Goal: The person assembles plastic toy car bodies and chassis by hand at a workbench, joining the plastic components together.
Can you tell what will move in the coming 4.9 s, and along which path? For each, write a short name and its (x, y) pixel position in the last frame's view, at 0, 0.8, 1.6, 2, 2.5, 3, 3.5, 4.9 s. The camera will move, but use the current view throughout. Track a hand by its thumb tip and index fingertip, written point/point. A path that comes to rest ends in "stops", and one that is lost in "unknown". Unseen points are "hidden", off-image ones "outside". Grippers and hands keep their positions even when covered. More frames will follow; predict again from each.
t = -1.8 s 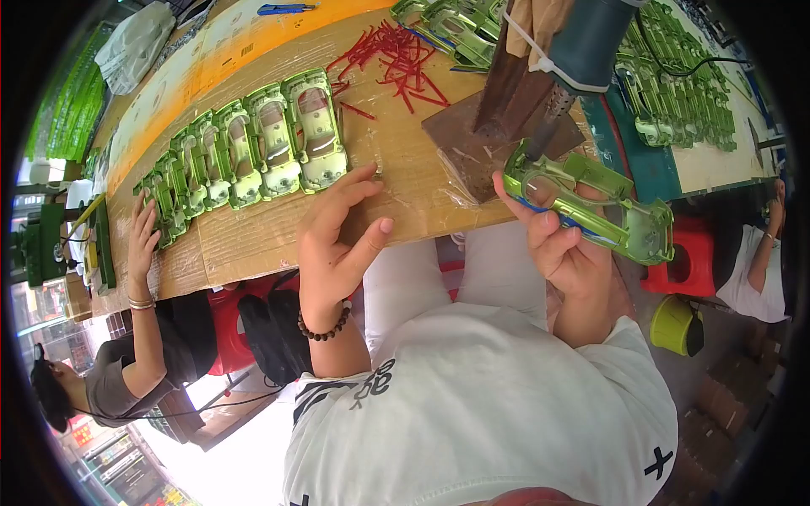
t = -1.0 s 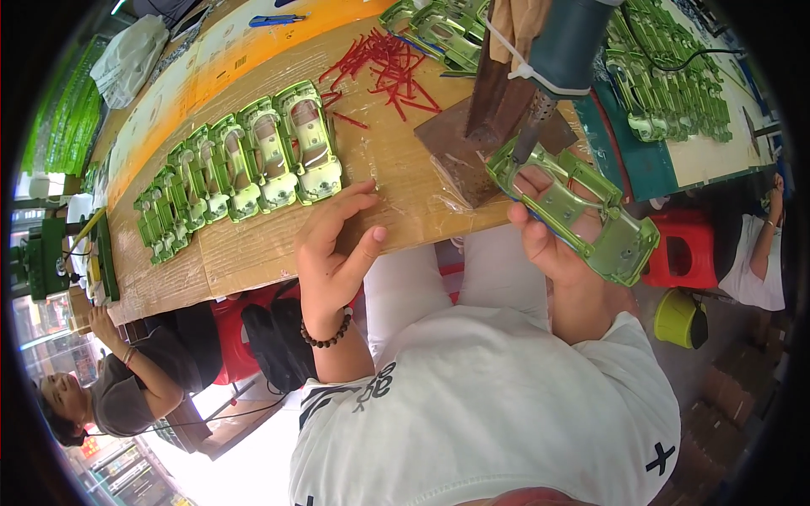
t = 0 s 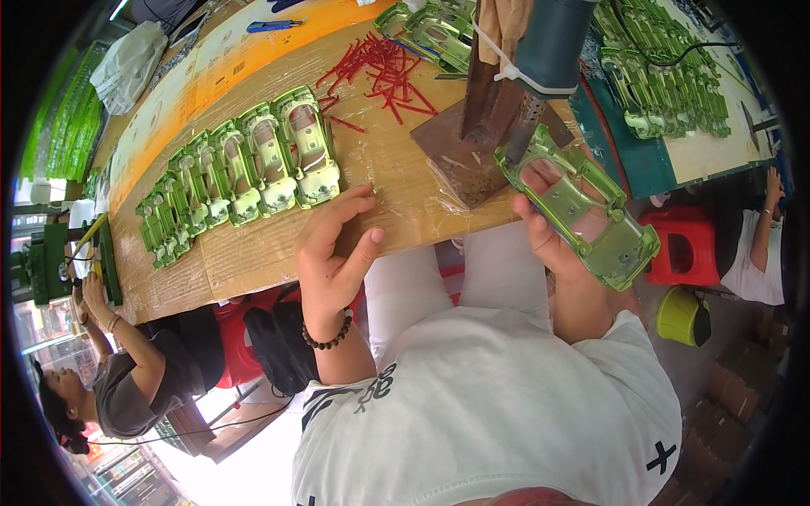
green toy car body: (577, 207) (578, 209) (546, 301) (320, 250) outside outside hidden hidden
green toy car body: (309, 147) (309, 147) (309, 147) (309, 147) (309, 147) (309, 147) (309, 147) (409, 307)
thin red plastic strip: hidden hidden (571, 176) (571, 176) (578, 165) (583, 155) hidden (418, 287)
right hand: (577, 149)/(542, 154) (579, 150)/(544, 154) (571, 299)/(525, 250) (552, 223)/(559, 204) (570, 172)/(572, 162) (585, 162)/(584, 147) (586, 180)/(582, 170) (452, 264)/(427, 267)

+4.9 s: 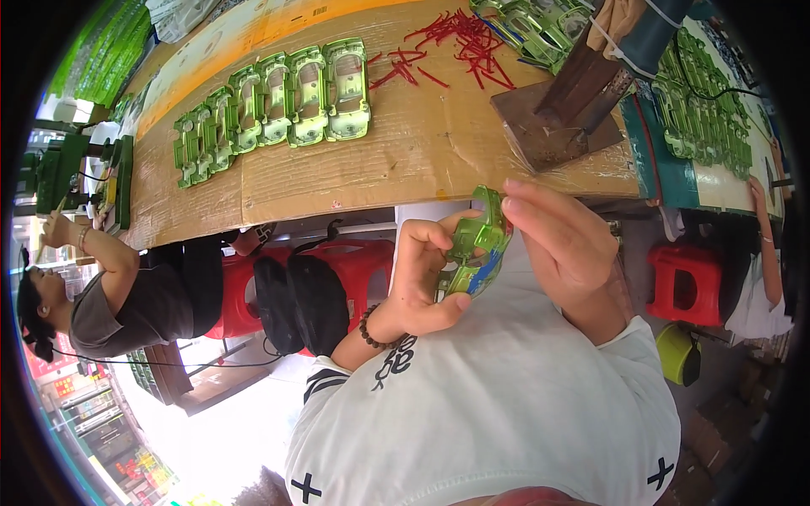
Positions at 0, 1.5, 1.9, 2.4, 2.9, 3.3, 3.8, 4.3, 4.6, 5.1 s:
green toy car body: (476, 247) (481, 300) (481, 299) (484, 303) (476, 264) (483, 249) (531, 241) (600, 194) (608, 195) (613, 199)
thin red plastic strip: (505, 215) (528, 296) (527, 290) (532, 296) (513, 236) (521, 207) hidden hidden hidden hidden
left hand: (467, 300)/(446, 242) (433, 276)/(526, 283) (434, 269)/(529, 277) (437, 275)/(534, 280) (422, 258)/(514, 237) (460, 270)/(474, 207) (524, 302)/(501, 208) (464, 159)/(441, 114) (460, 158)/(447, 121) (458, 159)/(447, 122)
right hand: (525, 211)/(514, 200) (524, 328)/(522, 290) (535, 330)/(533, 293) (540, 330)/(537, 302) (521, 287)/(531, 245) (509, 261)/(536, 200) (576, 217)/(548, 171) (604, 141)/(567, 133) (604, 138)/(564, 132) (603, 143)/(567, 141)

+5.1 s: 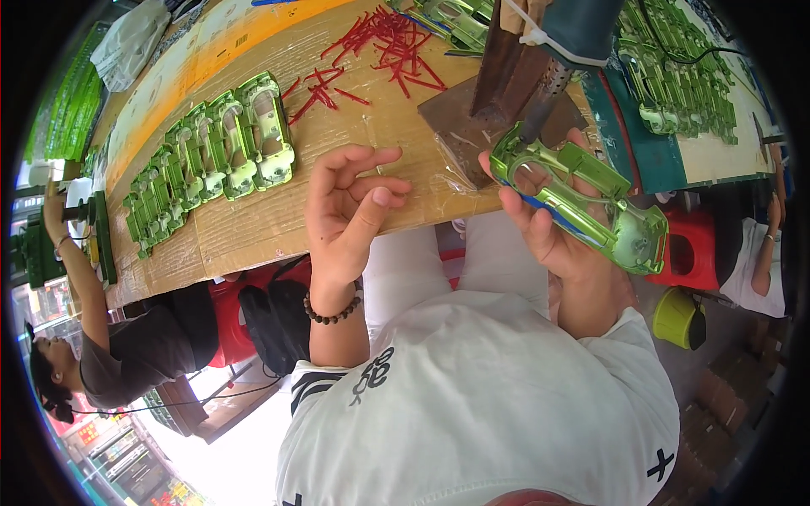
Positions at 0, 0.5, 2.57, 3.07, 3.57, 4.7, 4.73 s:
green toy car body: (578, 199) (584, 198) (580, 202) (581, 200) (580, 201) (630, 172) (628, 156)
right hand: (562, 133)/(509, 146) (568, 135)/(514, 143) (590, 132)/(531, 124) (592, 131)/(542, 127) (591, 130)/(542, 129) (640, 163)/(631, 126) (638, 147)/(634, 115)

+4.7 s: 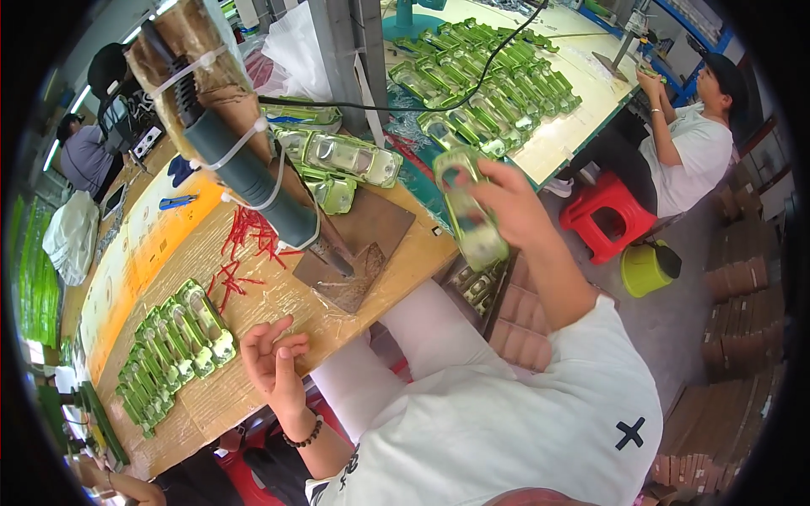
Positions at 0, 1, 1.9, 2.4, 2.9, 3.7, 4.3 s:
green toy car body: (471, 209) (371, 165) (371, 165) (371, 165) (371, 165) (362, 157) (488, 116)
row of green toy car bodies: (496, 118) (490, 118) (510, 111) (527, 105) (541, 91) stops
right hand: (468, 199)/(456, 174) (438, 182)/(440, 158) (473, 174)/(480, 165) (488, 152)/(497, 148) (502, 126)/(509, 121) (372, 181)/(370, 167) (476, 127)/(475, 117)

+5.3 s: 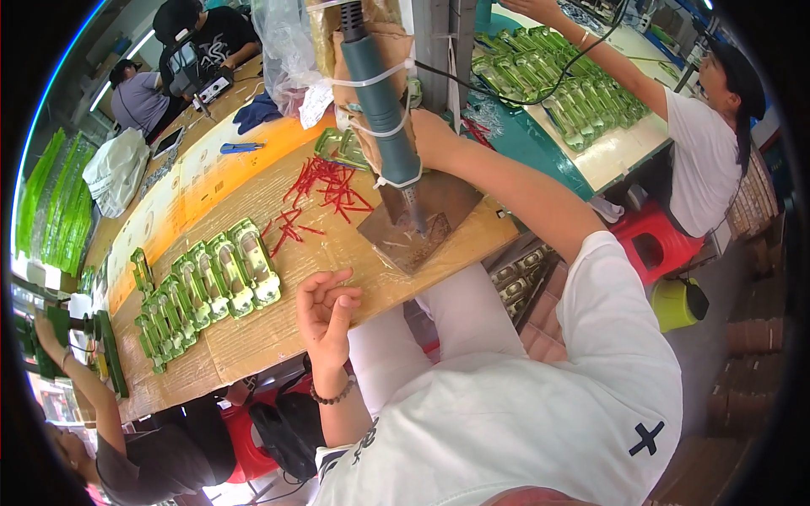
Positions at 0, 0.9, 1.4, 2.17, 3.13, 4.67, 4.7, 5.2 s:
green toy car body: (256, 262) (256, 262) (256, 262) (260, 252) (261, 265) (273, 341) (277, 341) (294, 343)
green toy car body: hidden (486, 142) (536, 139) hidden hidden hidden hidden hidden
thin red plastic strip: hidden hidden hidden hidden hidden (283, 291) (277, 302) (300, 311)
left hand: (345, 295)/(329, 273) (343, 294)/(328, 273) (344, 292)/(330, 271) (284, 272)/(272, 268) (283, 283)/(270, 278) (292, 370)/(286, 358) (297, 375)/(292, 362) (321, 372)/(322, 358)
right hand: (391, 143)/(384, 140) (498, 158)/(484, 143) (543, 133)/(536, 129) (323, 249)/(317, 243) (318, 235)/(319, 234) (294, 288)/(277, 286) (289, 294)/(270, 295) (318, 310)/(291, 308)

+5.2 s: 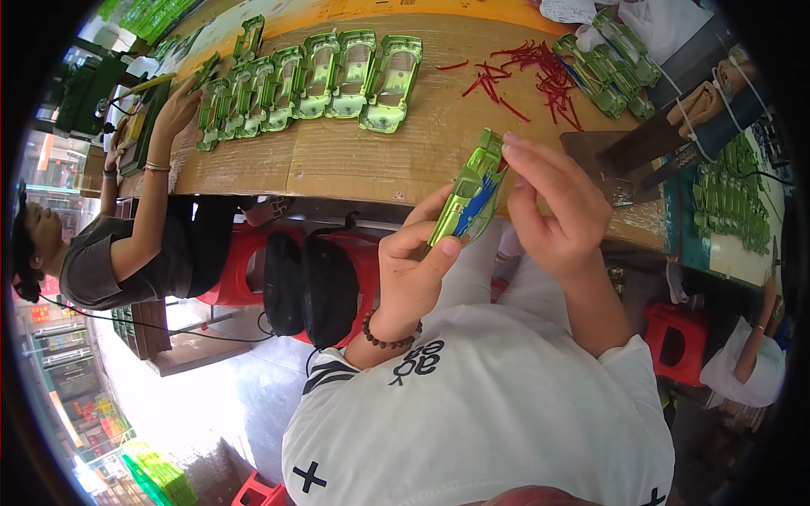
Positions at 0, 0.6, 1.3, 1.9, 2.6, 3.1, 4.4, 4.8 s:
green toy car body: (471, 192) (583, 238) (657, 238) (669, 238) (663, 237) (668, 238) (655, 235) (683, 231)
left hand: (455, 244)/(464, 229) (531, 298)/(528, 262) (516, 165)/(514, 140) (518, 166)/(518, 146) (517, 167)/(518, 150) (519, 166)/(519, 151) (514, 167)/(515, 154) (512, 165)/(513, 152)
right hand: (515, 177)/(511, 153) (560, 259)/(601, 199) (645, 200)/(617, 188) (662, 215)/(615, 190) (658, 201)/(634, 187) (667, 201)/(643, 187) (661, 210)/(635, 194) (684, 215)/(678, 199)

